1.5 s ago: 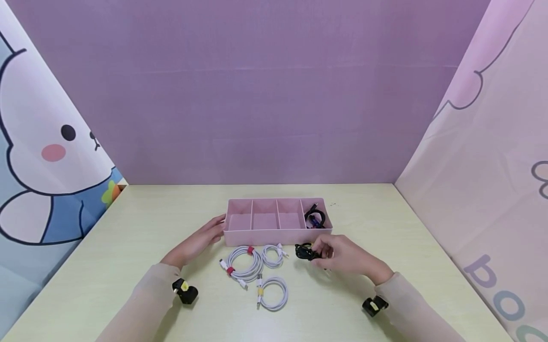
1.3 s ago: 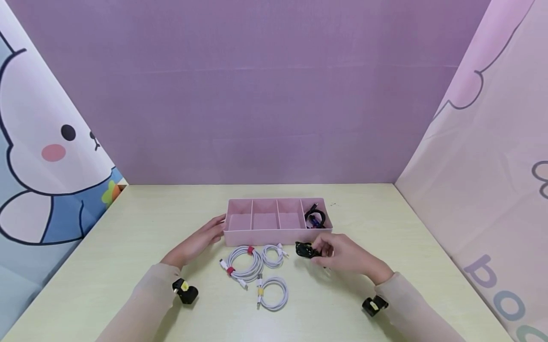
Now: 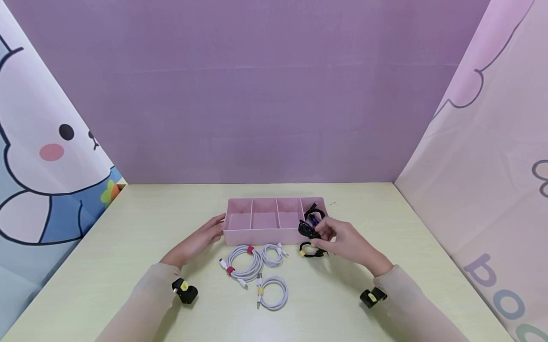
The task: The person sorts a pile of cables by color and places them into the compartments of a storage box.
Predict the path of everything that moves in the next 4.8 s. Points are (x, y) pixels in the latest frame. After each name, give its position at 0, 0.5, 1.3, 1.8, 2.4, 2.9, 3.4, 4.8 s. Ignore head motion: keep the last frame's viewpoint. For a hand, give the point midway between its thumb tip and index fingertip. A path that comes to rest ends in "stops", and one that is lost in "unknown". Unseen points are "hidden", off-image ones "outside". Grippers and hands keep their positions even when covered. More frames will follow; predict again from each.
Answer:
black bundled cable: (308, 230) (309, 222) (312, 213) (314, 205) (315, 200) (315, 200) (315, 201) (313, 213)
right hand: (312, 239) (314, 232) (315, 220) (316, 214) (317, 206) stops

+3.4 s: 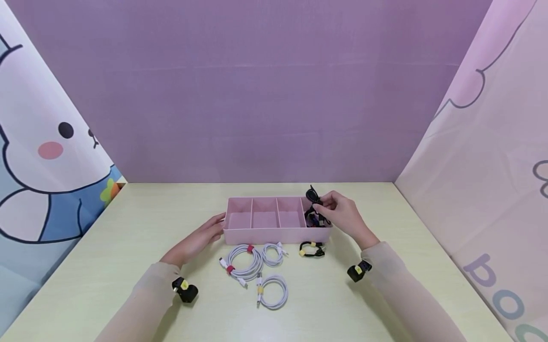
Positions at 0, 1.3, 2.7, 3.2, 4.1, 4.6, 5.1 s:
black bundled cable: (315, 200) (313, 213) stops
right hand: (315, 205) (318, 207) (320, 228) (320, 238) (318, 249) stops

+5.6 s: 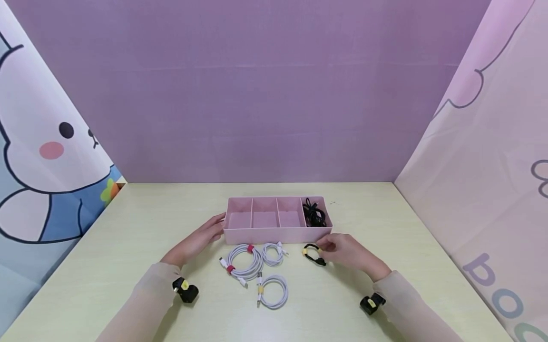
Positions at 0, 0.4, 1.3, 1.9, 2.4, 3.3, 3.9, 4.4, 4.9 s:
black cable with yellow tie: (314, 254) (314, 255) (316, 256) (315, 254) (314, 250) (317, 241) (318, 234) (318, 228) (319, 220)
right hand: (316, 252) (315, 253) (318, 255) (317, 252) (317, 249) (320, 239) (322, 233) (321, 227) (322, 220)

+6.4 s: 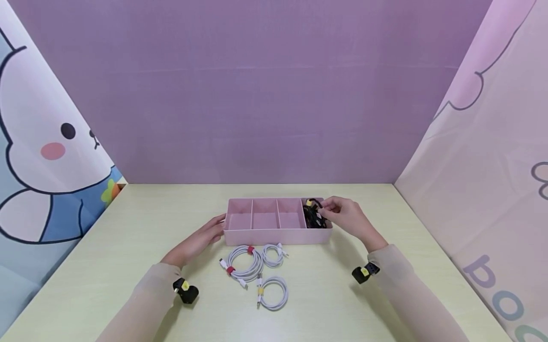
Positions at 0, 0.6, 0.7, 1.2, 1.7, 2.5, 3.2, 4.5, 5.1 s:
right hand: (318, 210) (316, 208) (316, 207) (316, 208) (315, 210) (308, 221) (301, 234) (285, 255) (283, 255)

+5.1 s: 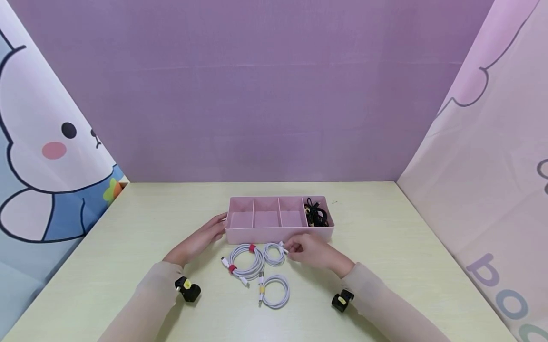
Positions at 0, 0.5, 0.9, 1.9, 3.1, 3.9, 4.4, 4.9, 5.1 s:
small white coiled cable: (275, 254) (275, 253) (275, 256) (280, 263) (283, 257) (285, 251) (286, 246) (287, 240) (287, 237)
right hand: (284, 254) (284, 255) (286, 256) (283, 261) (285, 252) (286, 244) (288, 241) (290, 234) (290, 232)

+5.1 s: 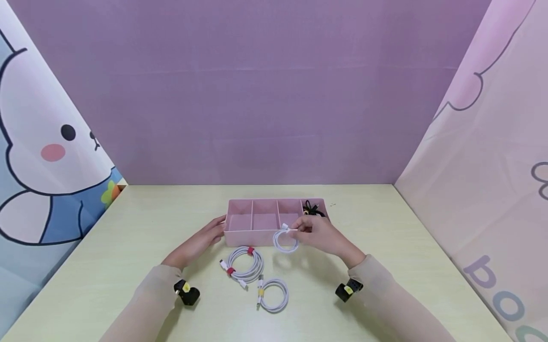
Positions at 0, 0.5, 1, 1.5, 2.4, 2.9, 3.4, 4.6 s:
small white coiled cable: (286, 239) (289, 231) (291, 227) (292, 222) (291, 216) (292, 222) stops
right hand: (289, 234) (292, 227) (295, 223) (295, 218) (293, 212) (294, 209) (295, 207) (291, 218)

